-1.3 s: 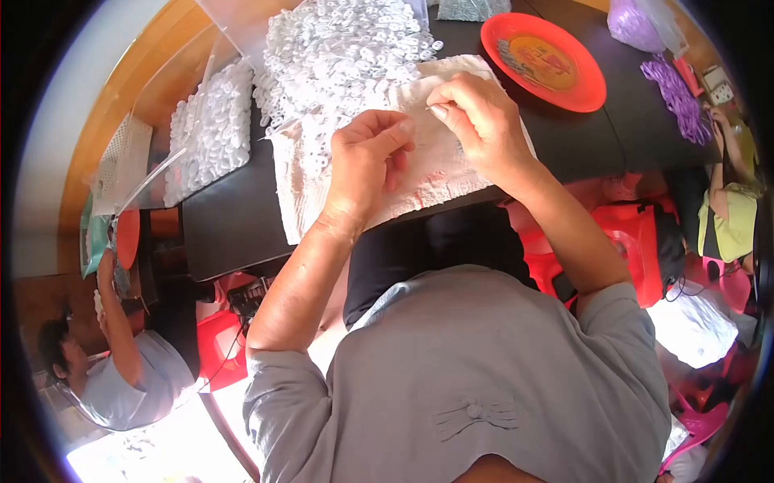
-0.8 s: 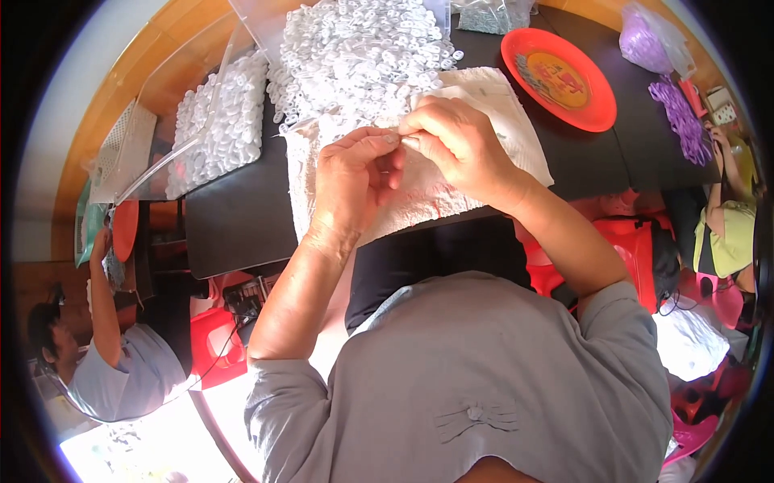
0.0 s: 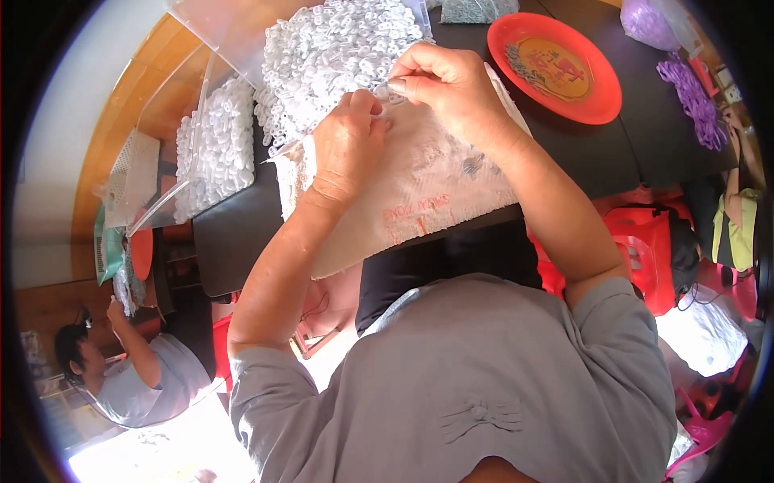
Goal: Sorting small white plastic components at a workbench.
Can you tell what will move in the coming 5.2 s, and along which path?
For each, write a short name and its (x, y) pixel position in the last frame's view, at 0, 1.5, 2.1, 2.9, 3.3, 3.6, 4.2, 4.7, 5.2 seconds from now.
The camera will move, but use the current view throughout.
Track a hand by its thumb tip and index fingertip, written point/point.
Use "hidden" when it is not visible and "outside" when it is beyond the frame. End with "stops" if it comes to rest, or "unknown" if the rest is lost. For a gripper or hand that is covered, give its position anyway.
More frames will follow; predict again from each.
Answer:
small white plastic component: hidden (367, 122) (366, 124) (325, 127) (332, 125) (336, 125) (330, 126) (338, 124) (348, 125)
small white plastic cap: hidden hidden hidden hidden hidden hidden hidden (394, 135) (372, 106)
left hand: (385, 120)/(377, 115) (365, 124)/(365, 121) (364, 130)/(365, 124) (323, 126)/(323, 127) (332, 127)/(331, 125) (334, 127)/(335, 126) (328, 128)/(329, 128) (335, 129)/(335, 125) (345, 131)/(344, 125)
right hand: (398, 82)/(398, 80) (383, 117)/(382, 113) (386, 119)/(381, 115) (390, 77)/(388, 71) (396, 94)/(393, 87) (395, 97)/(392, 89) (403, 127)/(395, 124) (402, 135)/(406, 124) (372, 102)/(372, 106)

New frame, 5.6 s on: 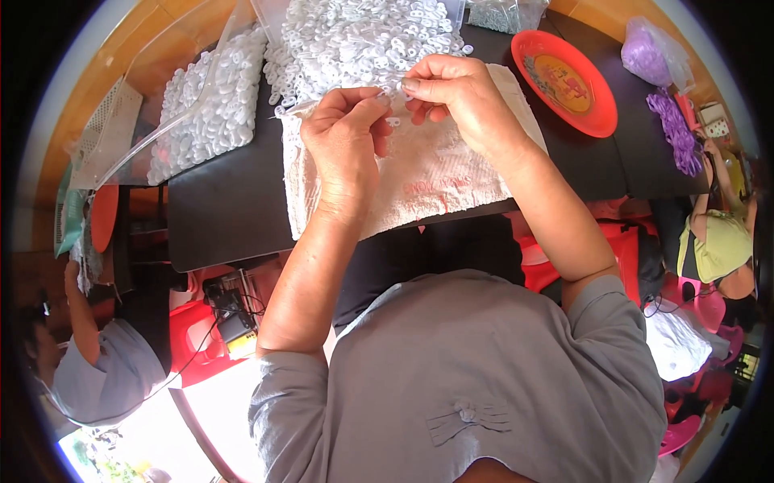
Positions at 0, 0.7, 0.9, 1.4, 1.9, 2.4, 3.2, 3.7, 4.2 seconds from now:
small white plastic component: (383, 97) (397, 96) (402, 93) (404, 96) (398, 97) (401, 102) (403, 101) (402, 107) (411, 110)
left hand: (382, 98)/(379, 96) (390, 98)/(391, 94) (395, 96)/(393, 91) (401, 94)/(403, 88) (400, 97)/(398, 93) (409, 105)/(397, 102) (419, 109)/(402, 89) (424, 118)/(400, 100) (430, 122)/(409, 108)
right hand: (408, 83)/(402, 90) (410, 83)/(405, 95) (415, 81)/(407, 94) (409, 85)/(410, 108) (404, 84)/(400, 105) (406, 88)/(406, 113) (412, 80)/(405, 99) (410, 95)/(405, 109) (418, 95)/(424, 114)

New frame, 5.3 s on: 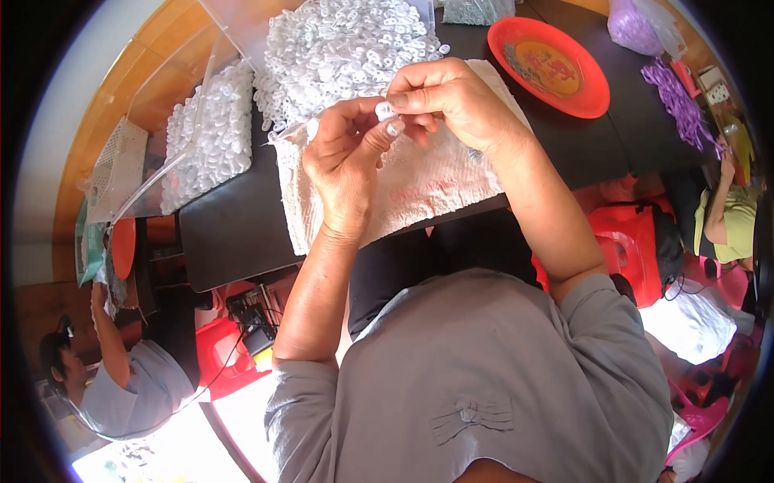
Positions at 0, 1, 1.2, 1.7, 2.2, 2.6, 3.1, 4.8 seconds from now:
left hand: (396, 121)/(384, 112) (380, 125)/(381, 129) (379, 127)/(382, 129) (372, 123)/(374, 122) (400, 126)/(379, 109) (398, 131)/(387, 113) (395, 140)/(393, 114) (396, 135)/(381, 105)
right hand: (394, 101)/(397, 115) (386, 107)/(384, 115) (396, 92)/(393, 101) (384, 105)/(377, 104) (391, 102)/(378, 90) (395, 111)/(384, 96) (395, 109)/(382, 89) (394, 105)/(397, 118)

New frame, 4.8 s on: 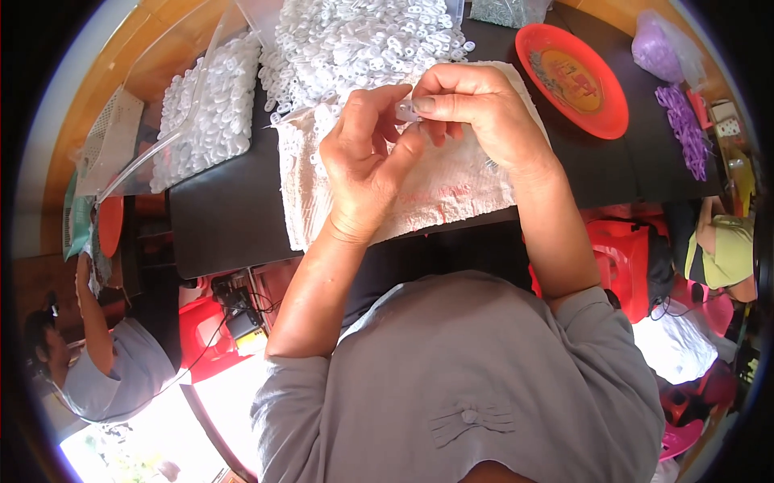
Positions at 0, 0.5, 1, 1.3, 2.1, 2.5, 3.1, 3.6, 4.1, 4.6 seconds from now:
left hand: (414, 132)/(403, 99) (428, 128)/(411, 111) (426, 130)/(405, 114) (424, 131)/(401, 115) (414, 130)/(394, 110) (109, 83)/(98, 84) (378, 123)/(382, 116) (427, 138)/(417, 138) (376, 113)/(386, 123) (413, 132)/(408, 131)
right hand: (418, 101)/(418, 115) (426, 101)/(428, 115) (424, 104)/(426, 117) (421, 108)/(420, 118) (423, 77)/(421, 94) (493, 82)/(495, 87) (479, 166)/(476, 165) (454, 138)/(459, 132) (399, 119)/(405, 114) (430, 87)/(427, 86)

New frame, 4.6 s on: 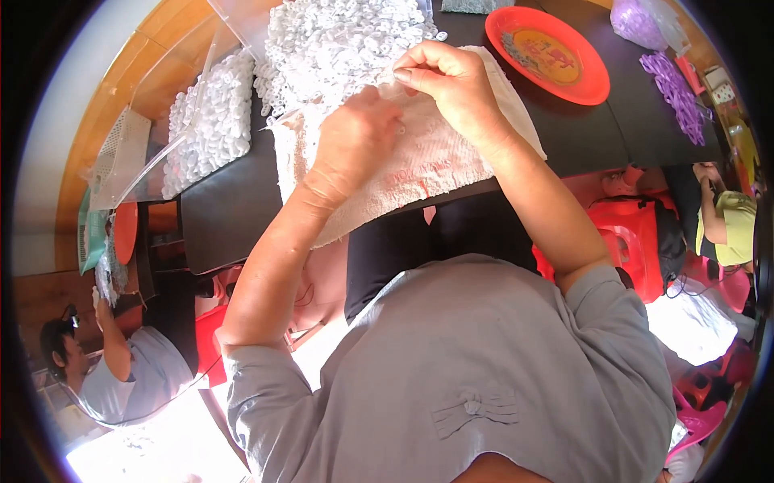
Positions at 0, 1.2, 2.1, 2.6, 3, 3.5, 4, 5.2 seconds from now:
left hand: (390, 118)/(387, 119) (369, 107)/(369, 107) (370, 106)/(368, 107) (360, 108)/(371, 109) (365, 111)/(370, 111) (368, 110)/(369, 115) (389, 123)/(389, 125) (384, 121)/(385, 124)
right hand: (399, 75)/(396, 75) (388, 101)/(387, 99) (387, 101)/(385, 103) (390, 100)/(389, 96) (389, 107)/(386, 102) (382, 114)/(382, 113) (352, 70)/(350, 68) (384, 68)/(370, 68)

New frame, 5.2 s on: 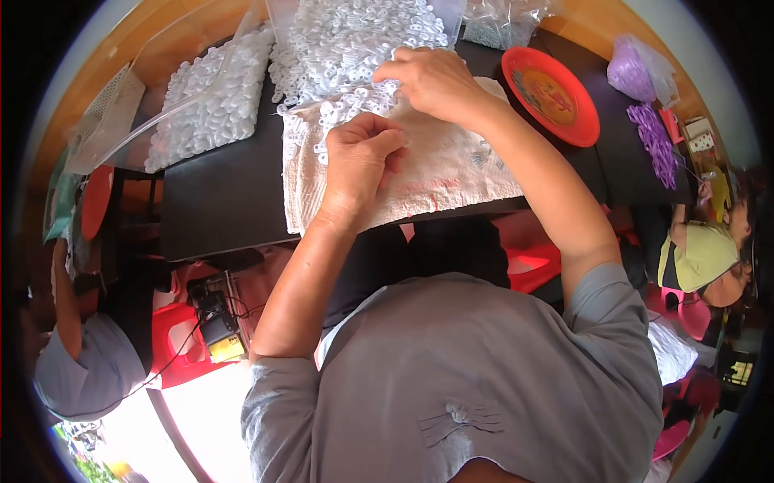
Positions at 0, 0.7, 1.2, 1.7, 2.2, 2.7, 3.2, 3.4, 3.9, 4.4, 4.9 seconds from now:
small white two-hole plastic piece: hidden hidden hidden hidden (398, 127) (397, 121) (383, 126) (383, 122) (389, 122) stops
left hand: (403, 132)/(403, 135) (409, 140)/(408, 141) (393, 129)/(393, 132) (393, 128)/(393, 132) (385, 120)/(387, 123) (386, 119)/(389, 119) (380, 125)/(380, 123) (379, 124)/(379, 122) (380, 122)/(383, 120) (380, 123)/(384, 122) (384, 124)/(387, 124)
right hand: (405, 81)/(392, 78) (388, 90)/(386, 87) (457, 113)/(451, 105) (441, 126)/(431, 122) (418, 126)/(413, 119) (413, 118)/(412, 116) (400, 122)/(396, 118) (406, 113)/(403, 110) (410, 122)/(415, 121) (407, 109)/(410, 114) (404, 115)/(405, 119)

